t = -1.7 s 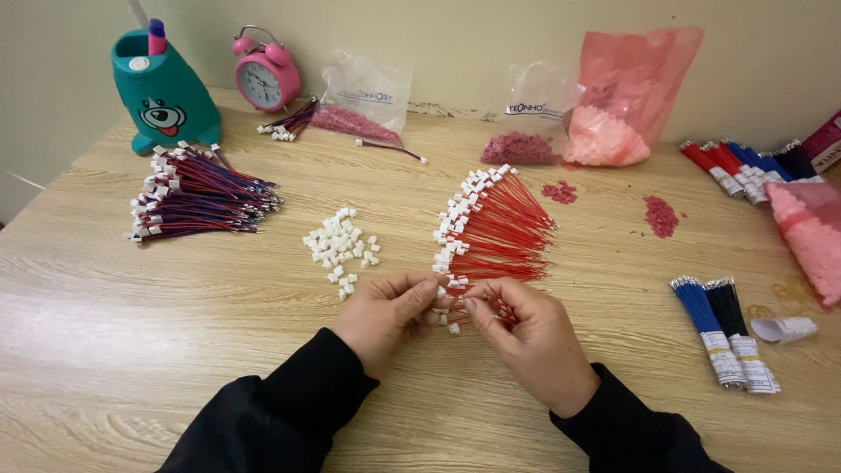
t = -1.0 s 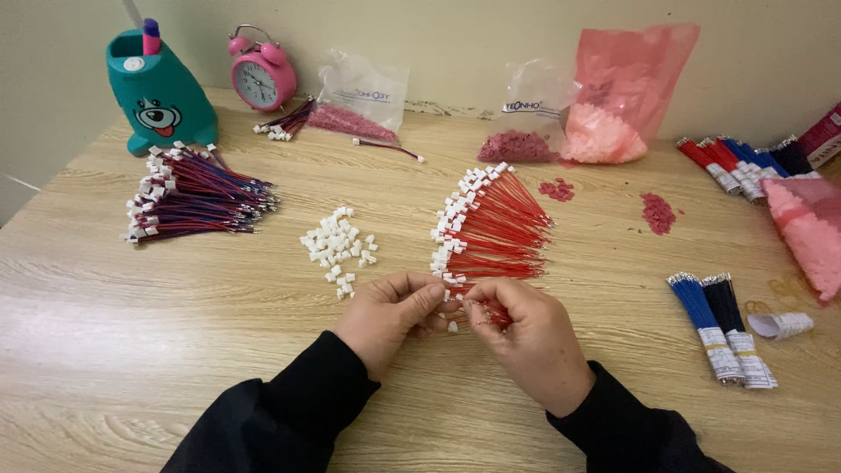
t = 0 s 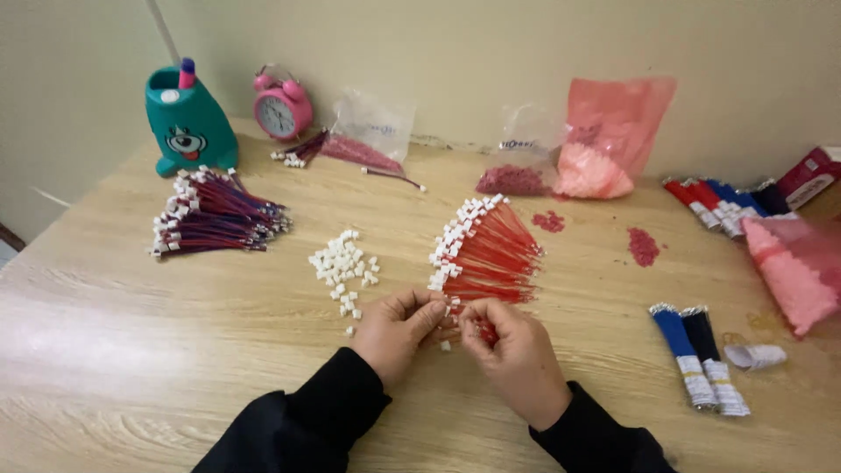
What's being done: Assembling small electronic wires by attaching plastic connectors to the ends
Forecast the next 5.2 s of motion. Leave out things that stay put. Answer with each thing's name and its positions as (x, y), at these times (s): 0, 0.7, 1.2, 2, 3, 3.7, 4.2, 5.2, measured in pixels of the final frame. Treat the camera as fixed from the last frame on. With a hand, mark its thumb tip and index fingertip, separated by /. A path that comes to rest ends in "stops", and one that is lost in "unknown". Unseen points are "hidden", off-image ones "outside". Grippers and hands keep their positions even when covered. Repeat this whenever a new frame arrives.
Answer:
bunch of red wires: (485, 330) (483, 331) (502, 298) (490, 326) (489, 328) (487, 333) (487, 336) (480, 340)
white plastic connector: (448, 307) (455, 314) (424, 314) (416, 318) stops
left hand: (442, 306)/(444, 304) (448, 312)/(449, 314) (431, 318)/(429, 306) (405, 307)/(404, 301) (436, 326)/(446, 316) (435, 324)/(447, 314) (435, 325)/(444, 314) (442, 329)/(446, 320)
right hand: (466, 327)/(464, 324) (467, 333)/(464, 327) (500, 292)/(490, 285) (463, 322)/(462, 322) (463, 326)/(460, 321) (462, 330)/(458, 326) (465, 331)/(462, 324) (460, 337)/(458, 331)

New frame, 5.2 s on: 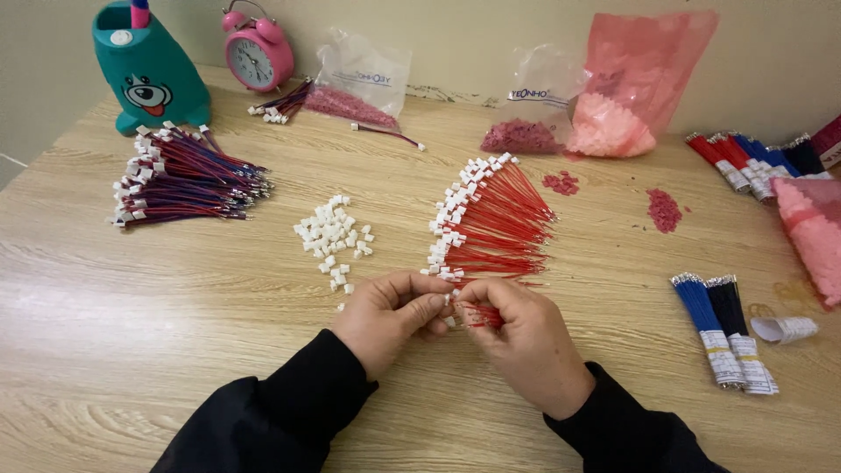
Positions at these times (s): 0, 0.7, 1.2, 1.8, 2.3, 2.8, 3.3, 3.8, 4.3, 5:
bunch of red wires: (486, 315) (508, 280) (497, 298) (497, 302) (494, 307) (491, 312) (487, 317) (485, 315) (482, 319) (513, 279)
white plastic connector: hidden hidden (350, 286) (428, 292) (435, 296) (437, 302) (438, 302) (438, 305) (440, 309) (429, 302)
left hand: (442, 301)/(447, 290) (383, 281)/(389, 263) (352, 291)/(349, 286) (430, 298)/(427, 292) (446, 310)/(447, 287) (447, 313)/(447, 295) (447, 314)/(449, 294) (445, 314)/(451, 297) (447, 317)/(452, 299) (430, 307)/(447, 271)
right hand: (464, 312)/(461, 305) (492, 281)/(491, 272) (474, 296)/(474, 296) (469, 301)/(462, 292) (461, 303)/(461, 314) (464, 308)/(483, 329) (464, 312)/(467, 321) (462, 311)/(475, 327) (458, 314)/(484, 335) (494, 274)/(480, 276)

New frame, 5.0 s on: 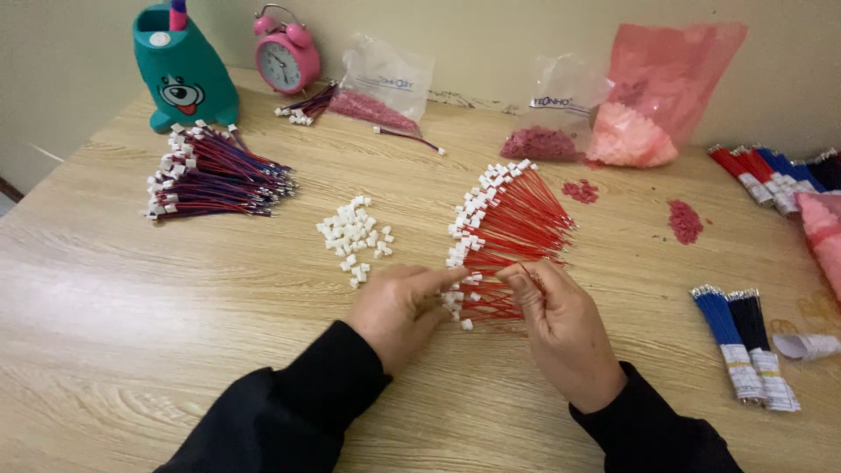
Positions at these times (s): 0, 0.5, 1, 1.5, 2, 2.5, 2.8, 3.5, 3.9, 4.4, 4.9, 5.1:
bunch of red wires: (534, 284) (512, 297) (507, 308) (509, 307) (510, 313) (509, 314) (507, 319) (507, 317) (501, 317) (525, 293) (521, 297) (515, 297)
white plastic connector: hidden hidden hidden (451, 293) (455, 297) (459, 298) (460, 299) (461, 300) (463, 305) (457, 305) hidden hidden
left hand: (448, 309)/(467, 274) (364, 322)/(367, 301) (384, 297)/(378, 294) (445, 294)/(446, 284) (445, 293)/(456, 284) (450, 298)/(457, 288) (451, 297)/(461, 288) (453, 296)/(458, 291) (456, 300)/(464, 295) (457, 307)/(460, 301) (366, 293)/(351, 277) (372, 289)/(363, 277)
right hand: (515, 277)/(500, 280) (494, 297)/(496, 301) (484, 307)/(477, 297) (483, 306)/(477, 304) (480, 310)/(482, 310) (484, 309)/(482, 308) (486, 313)/(486, 316) (481, 309)/(483, 316) (481, 316)/(477, 318) (516, 281)/(502, 282) (501, 290)/(501, 298) (497, 294)/(498, 300)

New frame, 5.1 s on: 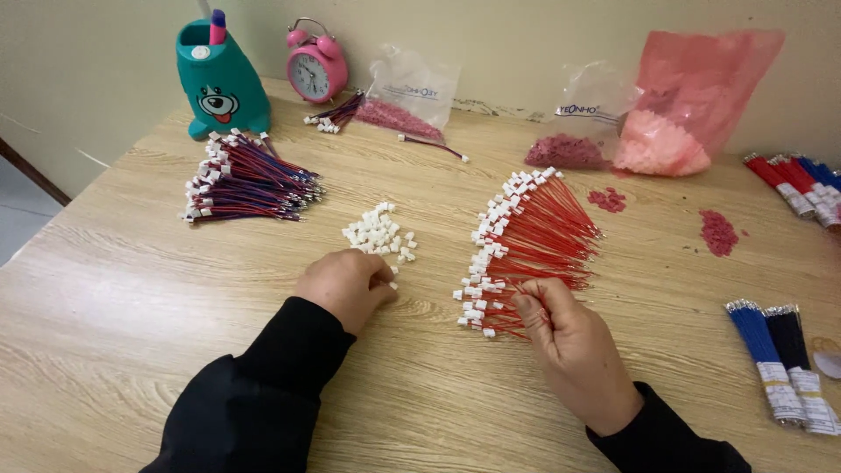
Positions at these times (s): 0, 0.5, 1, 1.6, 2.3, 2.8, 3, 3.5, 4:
bunch of red wires: (539, 306) (534, 319) (530, 321) (535, 318) (531, 324) (524, 329) (525, 331) (550, 297) (533, 306)
white plastic connector: (393, 285) (457, 295) (486, 308) (471, 304) (477, 314) (478, 323) (480, 326) hidden hidden
white plastic connector: hidden hidden hidden hidden hidden (394, 291) (394, 291) (395, 279) (396, 267)
left hand: (394, 294)/(386, 282) (447, 305)/(444, 301) (480, 310)/(486, 312) (473, 312)/(477, 291) (485, 329)/(484, 309) (486, 330)/(487, 317) (486, 331)/(490, 318) (461, 308)/(467, 293) (393, 291)/(397, 286)
right hand: (521, 303)/(521, 308) (500, 317)/(491, 322) (500, 320)/(497, 326) (503, 316)/(503, 325) (502, 324)/(504, 331) (497, 330)/(503, 339) (499, 328)/(510, 345) (537, 292)/(524, 284) (516, 306)/(508, 302)

